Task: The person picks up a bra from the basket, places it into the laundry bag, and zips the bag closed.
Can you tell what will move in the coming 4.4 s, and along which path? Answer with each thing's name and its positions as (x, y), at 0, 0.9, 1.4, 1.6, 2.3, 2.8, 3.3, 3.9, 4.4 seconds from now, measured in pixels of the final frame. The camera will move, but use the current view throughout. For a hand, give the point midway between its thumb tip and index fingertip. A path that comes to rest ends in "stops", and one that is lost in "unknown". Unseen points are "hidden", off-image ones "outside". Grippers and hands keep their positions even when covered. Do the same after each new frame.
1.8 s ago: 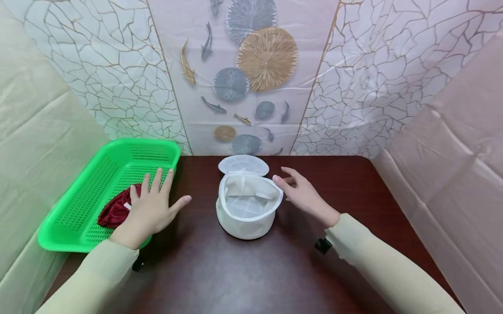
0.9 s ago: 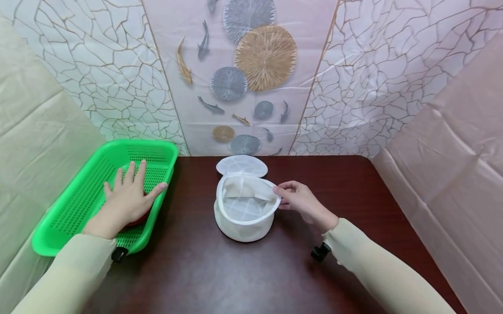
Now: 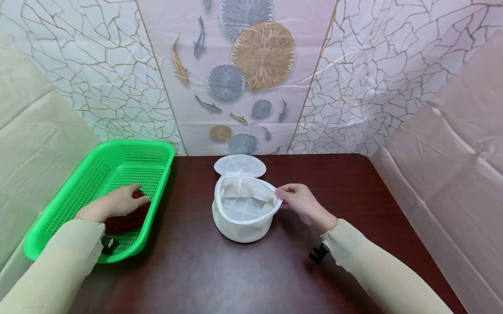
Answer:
dark red bra: (129, 218) (132, 212) (130, 206) (131, 203) (132, 194) (134, 179) (149, 170) (181, 169) (214, 174)
left hand: (153, 190) (155, 203) (143, 210) (140, 209) (136, 202) (140, 187) (153, 177) (185, 180) (216, 186)

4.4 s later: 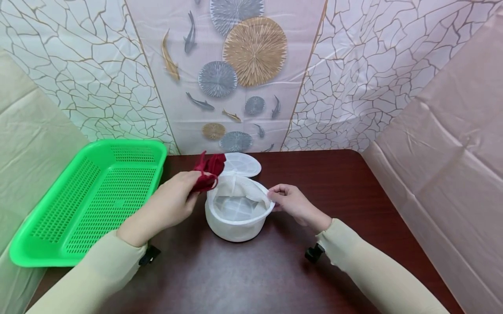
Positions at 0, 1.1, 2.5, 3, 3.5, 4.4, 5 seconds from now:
dark red bra: (207, 171) (237, 187) (236, 202) (231, 201) (236, 207) (230, 205) (230, 205)
left hand: (209, 185) (241, 201) (244, 218) (238, 216) (240, 198) (214, 190) (219, 196)

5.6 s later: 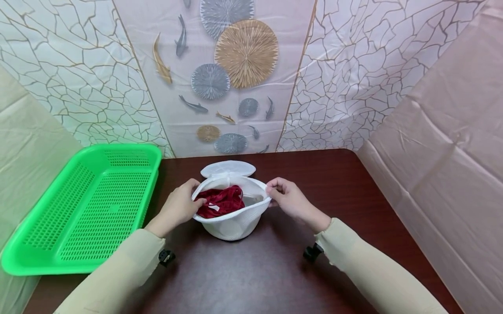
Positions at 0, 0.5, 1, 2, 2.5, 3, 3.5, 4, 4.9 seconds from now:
left hand: (209, 193) (213, 199) (211, 198) (209, 194) (210, 173) (210, 173) (211, 176) (214, 180) (212, 172)

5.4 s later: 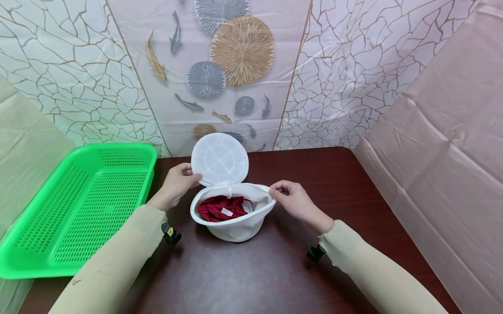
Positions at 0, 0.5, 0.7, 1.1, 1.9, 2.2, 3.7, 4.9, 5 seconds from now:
left hand: (207, 171) (205, 169) (204, 168) (203, 163) (203, 168) (206, 176) (212, 180) (225, 185) (225, 184)
right hand: (274, 191) (274, 190) (273, 189) (274, 188) (275, 188) (275, 188) (273, 186) (265, 197) (265, 197)

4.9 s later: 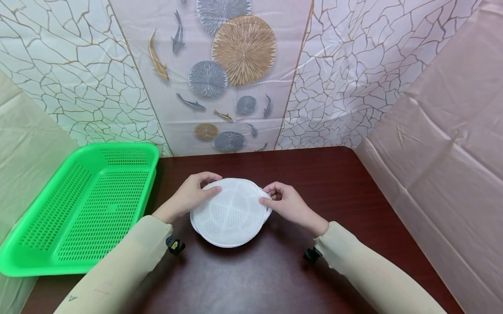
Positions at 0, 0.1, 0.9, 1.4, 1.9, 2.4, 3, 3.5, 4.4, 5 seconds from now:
left hand: (227, 184) (227, 183) (231, 186) (233, 189) (233, 190) (235, 191) (233, 189) (235, 183) (236, 191) (233, 189)
right hand: (266, 197) (267, 197) (258, 177) (251, 182) (249, 185) (250, 186) (257, 183) (255, 181) (248, 186) (250, 186)

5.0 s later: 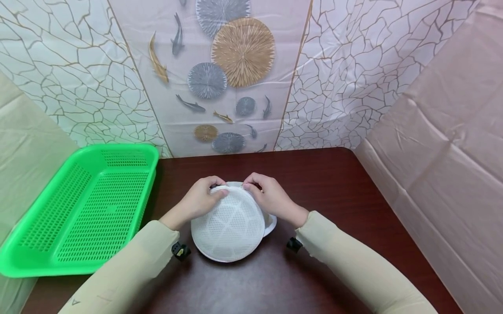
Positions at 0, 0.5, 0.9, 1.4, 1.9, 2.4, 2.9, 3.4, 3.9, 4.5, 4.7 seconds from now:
white mesh laundry bag: (229, 222) (230, 220) (229, 217) (227, 218) (225, 218) (224, 219) (223, 218) (223, 217) (222, 215) stops
left hand: (233, 190) (229, 186) (226, 184) (237, 183) (234, 184) (232, 184) (230, 183) (228, 181) (226, 179) (222, 177) (221, 176)
right hand: (249, 187) (254, 187) (256, 185) (253, 184) (249, 186) (250, 187) (251, 188) (254, 188) (256, 188) stops

